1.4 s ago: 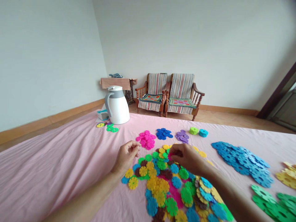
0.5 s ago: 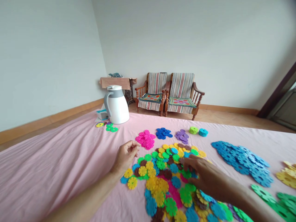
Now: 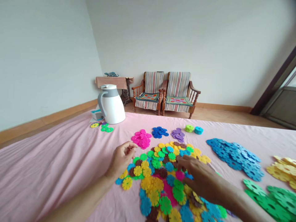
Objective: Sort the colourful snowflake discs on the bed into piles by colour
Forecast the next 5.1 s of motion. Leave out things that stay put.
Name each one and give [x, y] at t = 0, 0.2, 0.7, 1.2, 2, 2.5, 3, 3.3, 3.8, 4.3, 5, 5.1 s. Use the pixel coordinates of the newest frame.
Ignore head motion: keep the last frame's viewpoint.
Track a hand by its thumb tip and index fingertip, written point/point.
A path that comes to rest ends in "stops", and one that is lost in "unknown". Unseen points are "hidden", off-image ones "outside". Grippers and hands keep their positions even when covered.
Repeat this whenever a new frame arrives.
pink snowflake disc: [179, 176] [180, 176] [169, 160] hidden hidden hidden hidden hidden hidden hidden hidden hidden
pink snowflake disc: hidden hidden hidden hidden [167, 186] [163, 172] hidden hidden hidden hidden hidden hidden
pink snowflake disc: hidden hidden hidden hidden [169, 192] [169, 192] [169, 192] [166, 188] [157, 160] hidden hidden hidden
left hand: [137, 149]/[138, 149] [140, 153]/[143, 153] [142, 155]/[144, 155] stops
right hand: [188, 176]/[179, 171] [184, 178]/[179, 173] [172, 160]/[171, 160] [158, 148]/[156, 150] [187, 191]/[176, 183] [171, 176]/[167, 175] [160, 154]/[158, 156] [175, 187]/[169, 183] [161, 159]/[160, 158] [167, 162]/[165, 163] [167, 179]/[161, 175] [168, 179]/[161, 176]

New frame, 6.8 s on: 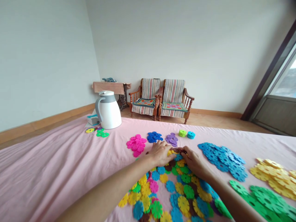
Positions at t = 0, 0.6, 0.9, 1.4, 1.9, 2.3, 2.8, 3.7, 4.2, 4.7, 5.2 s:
brown snowflake disc: [178, 150] [169, 161] [197, 155] [180, 163] [188, 158] stops
brown snowflake disc: hidden hidden hidden hidden hidden hidden [167, 170] [170, 171] [172, 174] [186, 159] [186, 157]
left hand: [177, 156]/[175, 149] [168, 175]/[169, 166] [162, 163]/[162, 157] [158, 169]/[163, 164] [141, 157]/[145, 159] [133, 156]/[141, 156] [135, 164]/[144, 170] [136, 155]/[145, 155] [140, 161]/[147, 161] [142, 162]/[149, 164] [145, 165]/[150, 167]
right hand: [182, 152]/[179, 152] [174, 164]/[169, 166] [197, 157]/[195, 158] [182, 163]/[180, 168] [190, 156]/[187, 155] [171, 175]/[163, 168] [171, 172]/[168, 177] [175, 174]/[168, 173] [176, 175]/[173, 176] [188, 157]/[188, 159] [175, 178]/[168, 171]

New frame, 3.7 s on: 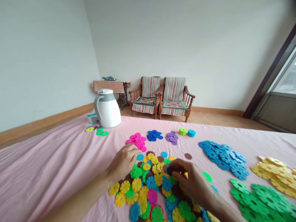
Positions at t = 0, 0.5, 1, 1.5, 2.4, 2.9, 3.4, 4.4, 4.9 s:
brown snowflake disc: [170, 170] [172, 172] [187, 157] stops
light blue snowflake disc: hidden hidden hidden [171, 171] [162, 176] [164, 152] [161, 153] [165, 156] [131, 146]
light blue snowflake disc: [164, 154] [164, 154] [164, 154] [164, 154] [164, 154] [164, 154] [164, 154] [164, 158] [125, 148]
left hand: [136, 154]/[144, 153] [140, 159]/[146, 159] [142, 161]/[148, 163] [144, 163]/[150, 166] [163, 177]/[163, 176] [162, 154]/[165, 153] [161, 157]/[163, 154] [163, 156]/[164, 153] [133, 146]/[132, 145]
right hand: [175, 173]/[168, 172] [176, 173]/[173, 174] [188, 155]/[188, 157] [175, 176]/[168, 169] [168, 174]/[165, 177] [196, 162]/[196, 167] [219, 198]/[211, 189] [197, 163]/[197, 168] [198, 162]/[197, 166]

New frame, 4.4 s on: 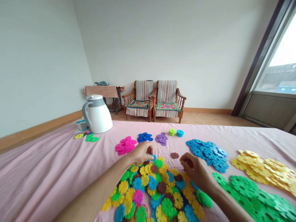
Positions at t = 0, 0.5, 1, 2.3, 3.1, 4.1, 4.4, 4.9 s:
light blue snowflake disc: [154, 157] [120, 150] [126, 150] [152, 149] stops
light blue snowflake disc: [153, 160] [113, 153] [120, 154] [148, 152] [148, 152] [148, 152] [148, 152] hidden
left hand: [152, 158]/[153, 155] [122, 150]/[121, 149] [128, 151]/[127, 149] [147, 146]/[151, 147] [136, 156]/[144, 158] [151, 161]/[161, 162] [155, 166]/[167, 168] [157, 169]/[162, 168]
right hand: [183, 161]/[183, 166] [184, 160]/[184, 164] [185, 159]/[186, 163] [184, 161]/[183, 166] [184, 161]/[183, 166] [185, 161]/[184, 166] [185, 161]/[184, 166] [181, 163]/[175, 159]

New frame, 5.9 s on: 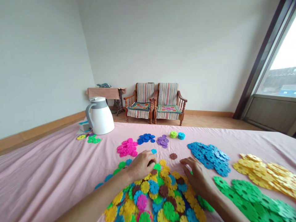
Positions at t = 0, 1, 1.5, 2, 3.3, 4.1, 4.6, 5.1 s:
brown snowflake disc: [173, 156] [174, 156] [173, 149] stops
brown snowflake disc: [173, 155] [174, 155] [173, 148] stops
yellow snowflake disc: hidden hidden hidden hidden hidden [186, 170] [181, 161] hidden
left hand: [152, 164]/[156, 167] [153, 162]/[157, 165] [153, 163]/[158, 165] [152, 162]/[157, 164] [144, 156]/[150, 157] [147, 157]/[154, 159] stops
right hand: [185, 166]/[180, 165] [177, 154]/[176, 155] [176, 147]/[174, 149] [179, 149]/[176, 149] [171, 187]/[168, 180] [190, 168]/[189, 172] [183, 160]/[182, 164] [175, 172]/[168, 169]

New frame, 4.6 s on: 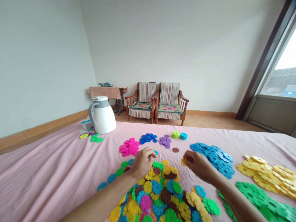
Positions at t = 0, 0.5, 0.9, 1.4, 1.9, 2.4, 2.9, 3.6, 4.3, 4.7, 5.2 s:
yellow snowflake disc: [184, 162] hidden hidden hidden [192, 165] [192, 165] hidden hidden hidden hidden hidden
yellow snowflake disc: [166, 163] [166, 163] [166, 163] [166, 163] [166, 163] [168, 164] [186, 166] hidden hidden hidden hidden
light blue snowflake disc: hidden hidden hidden hidden hidden [170, 185] [170, 185] [168, 186] [150, 152] [151, 155] [151, 155]
left hand: [150, 157]/[157, 159] [150, 158]/[157, 160] [151, 158]/[157, 160] [150, 157]/[156, 159] [150, 157]/[156, 159] [150, 157]/[156, 159] [158, 163]/[163, 162] [170, 189]/[171, 185] [149, 150]/[149, 151] [146, 152]/[151, 152] [145, 158]/[152, 163]
right hand: [186, 161]/[185, 165] [178, 172]/[171, 169] [177, 164]/[174, 170] [181, 159]/[176, 160] [170, 166]/[163, 163] [171, 166]/[168, 164] [186, 158]/[184, 160] [178, 163]/[176, 166] stops

